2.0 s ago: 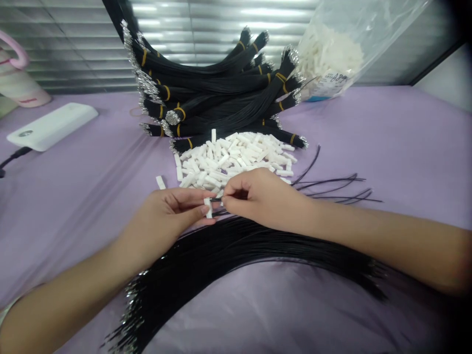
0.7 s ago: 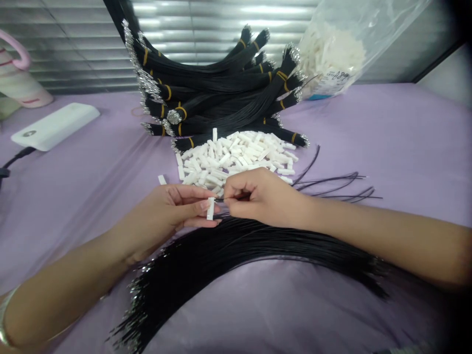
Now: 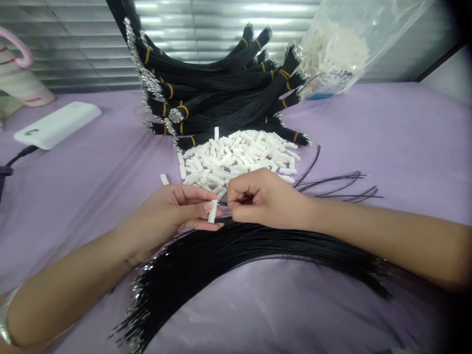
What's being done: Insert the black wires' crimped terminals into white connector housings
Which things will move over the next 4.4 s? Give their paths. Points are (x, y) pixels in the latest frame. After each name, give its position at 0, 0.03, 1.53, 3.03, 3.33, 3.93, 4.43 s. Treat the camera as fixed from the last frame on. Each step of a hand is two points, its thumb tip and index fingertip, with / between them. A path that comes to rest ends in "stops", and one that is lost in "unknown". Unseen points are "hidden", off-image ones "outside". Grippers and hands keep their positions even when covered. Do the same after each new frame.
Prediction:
left hand: (222, 207)/(223, 201) (221, 207)/(223, 201) (220, 207)/(222, 203) (221, 207)/(222, 203) (215, 205)/(217, 199) (212, 202)/(219, 194) (218, 202)/(222, 197)
right hand: (230, 212)/(243, 214) (229, 212)/(243, 214) (224, 210)/(233, 213) (242, 191)/(234, 202) (251, 189)/(244, 198) (231, 194)/(235, 196) (230, 194)/(231, 195)

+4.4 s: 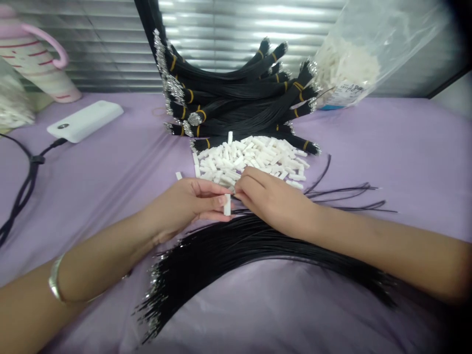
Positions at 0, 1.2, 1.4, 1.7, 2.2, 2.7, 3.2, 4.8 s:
white connector with several black wires: (228, 204) (204, 188) (216, 188) (224, 187) (224, 188) (226, 187) (225, 188) hidden
left hand: (232, 201)/(235, 196) (220, 186)/(222, 180) (221, 187)/(225, 181) (223, 188)/(227, 182) (222, 188)/(226, 182) (221, 187)/(225, 182) (221, 187)/(225, 182) (280, 256)/(288, 194)
right hand: (242, 194)/(242, 195) (236, 186)/(235, 192) (246, 188)/(249, 197) (244, 186)/(249, 195) (240, 186)/(245, 196) stops

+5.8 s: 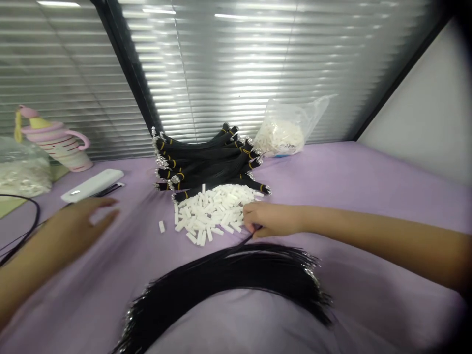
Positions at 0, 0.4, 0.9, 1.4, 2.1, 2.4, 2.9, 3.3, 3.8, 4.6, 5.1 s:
large bunch of loose black wires: (229, 270) (239, 270) (235, 271) (243, 267) (249, 259) (242, 263) stops
white connector housing: hidden hidden hidden hidden hidden hidden hidden hidden hidden (189, 215) (192, 248)
few black crimped wires: hidden hidden hidden hidden hidden hidden hidden hidden hidden (173, 252) (203, 246)
left hand: (120, 214)/(121, 210) (212, 280)/(227, 260) (205, 293)/(223, 261) (199, 286)/(209, 273) (223, 271)/(227, 270) (207, 236)/(211, 228) unknown
right hand: (256, 237)/(256, 235) (261, 241)/(259, 242) (281, 284)/(262, 251) (278, 291)/(256, 239) (292, 263)/(288, 261) (255, 236)/(252, 227) (198, 243)/(201, 244) (172, 301)/(172, 308) (172, 301)/(176, 306) (168, 260)/(174, 266) (206, 247)/(210, 253)

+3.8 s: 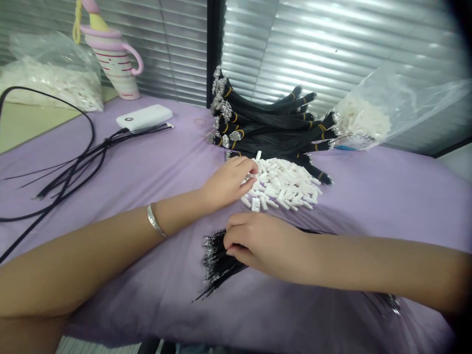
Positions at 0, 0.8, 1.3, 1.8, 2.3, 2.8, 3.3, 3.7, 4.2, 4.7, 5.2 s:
white connector housing: hidden (253, 175) (260, 208) (258, 210) (257, 212) (258, 211) (259, 217) (259, 218) (258, 219) stops
few black crimped wires: hidden (288, 205) (273, 210) (273, 219) (270, 220) (272, 221) (276, 212) (273, 214) (273, 217) stops
left hand: (254, 179)/(255, 177) (260, 180)/(261, 175) (267, 210)/(263, 207) (265, 211)/(260, 208) (263, 212)/(258, 208) (267, 212)/(257, 211) (264, 220)/(263, 214) (266, 221)/(260, 216) (265, 224)/(258, 218) (263, 226)/(257, 220) (260, 226)/(255, 220)
right hand: (232, 249)/(231, 254) (284, 212)/(286, 220) (278, 212)/(278, 220) (279, 222)/(279, 227) (278, 223)/(278, 229) (280, 224)/(281, 227) (283, 218)/(285, 223) (281, 218)/(283, 225) (282, 220)/(283, 225) (284, 223)/(277, 228) (282, 223)/(283, 225)

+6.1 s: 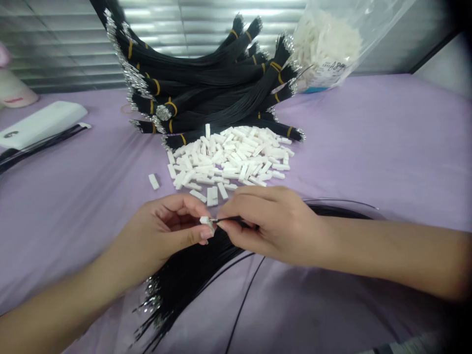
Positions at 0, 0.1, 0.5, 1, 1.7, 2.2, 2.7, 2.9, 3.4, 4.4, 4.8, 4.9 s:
few black crimped wires: (223, 219) (224, 217) (225, 212) (223, 212) (225, 206) (225, 208) stops
right hand: (225, 226)/(220, 220) (224, 225)/(221, 221) (224, 219)/(227, 219) (225, 220)/(229, 221) (224, 216)/(231, 220) (224, 215)/(229, 220) (226, 222)/(229, 223) (227, 219)/(233, 220) (224, 220)/(232, 222) (224, 220)/(226, 220) (220, 221)/(229, 228) (220, 221)/(228, 228)

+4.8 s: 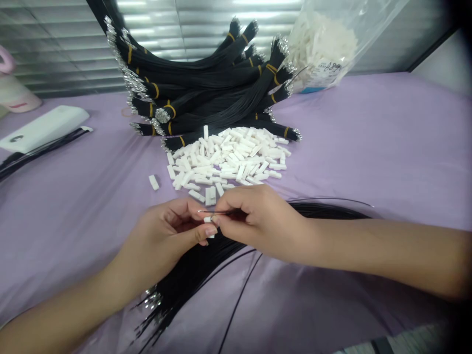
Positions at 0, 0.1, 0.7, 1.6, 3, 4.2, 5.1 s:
white connector housing: (209, 224) (210, 223) (210, 222) (210, 221) (211, 220) (205, 211) (203, 212)
few black crimped wires: (223, 211) (223, 210) (219, 212) (226, 213) (219, 210) (230, 196) (216, 201)
black crimped wire: hidden hidden hidden hidden hidden outside (231, 213)
left hand: (217, 226)/(210, 227) (217, 226)/(210, 226) (219, 224)/(206, 223) (217, 225)/(216, 213) (216, 224)/(222, 218) (210, 210)/(208, 200) (209, 214)/(206, 203)
right hand: (217, 220)/(227, 227) (218, 219)/(226, 227) (228, 209)/(226, 214) (231, 202)/(213, 192) (225, 213)/(231, 222) (221, 335)/(231, 328) (234, 219)/(232, 224)

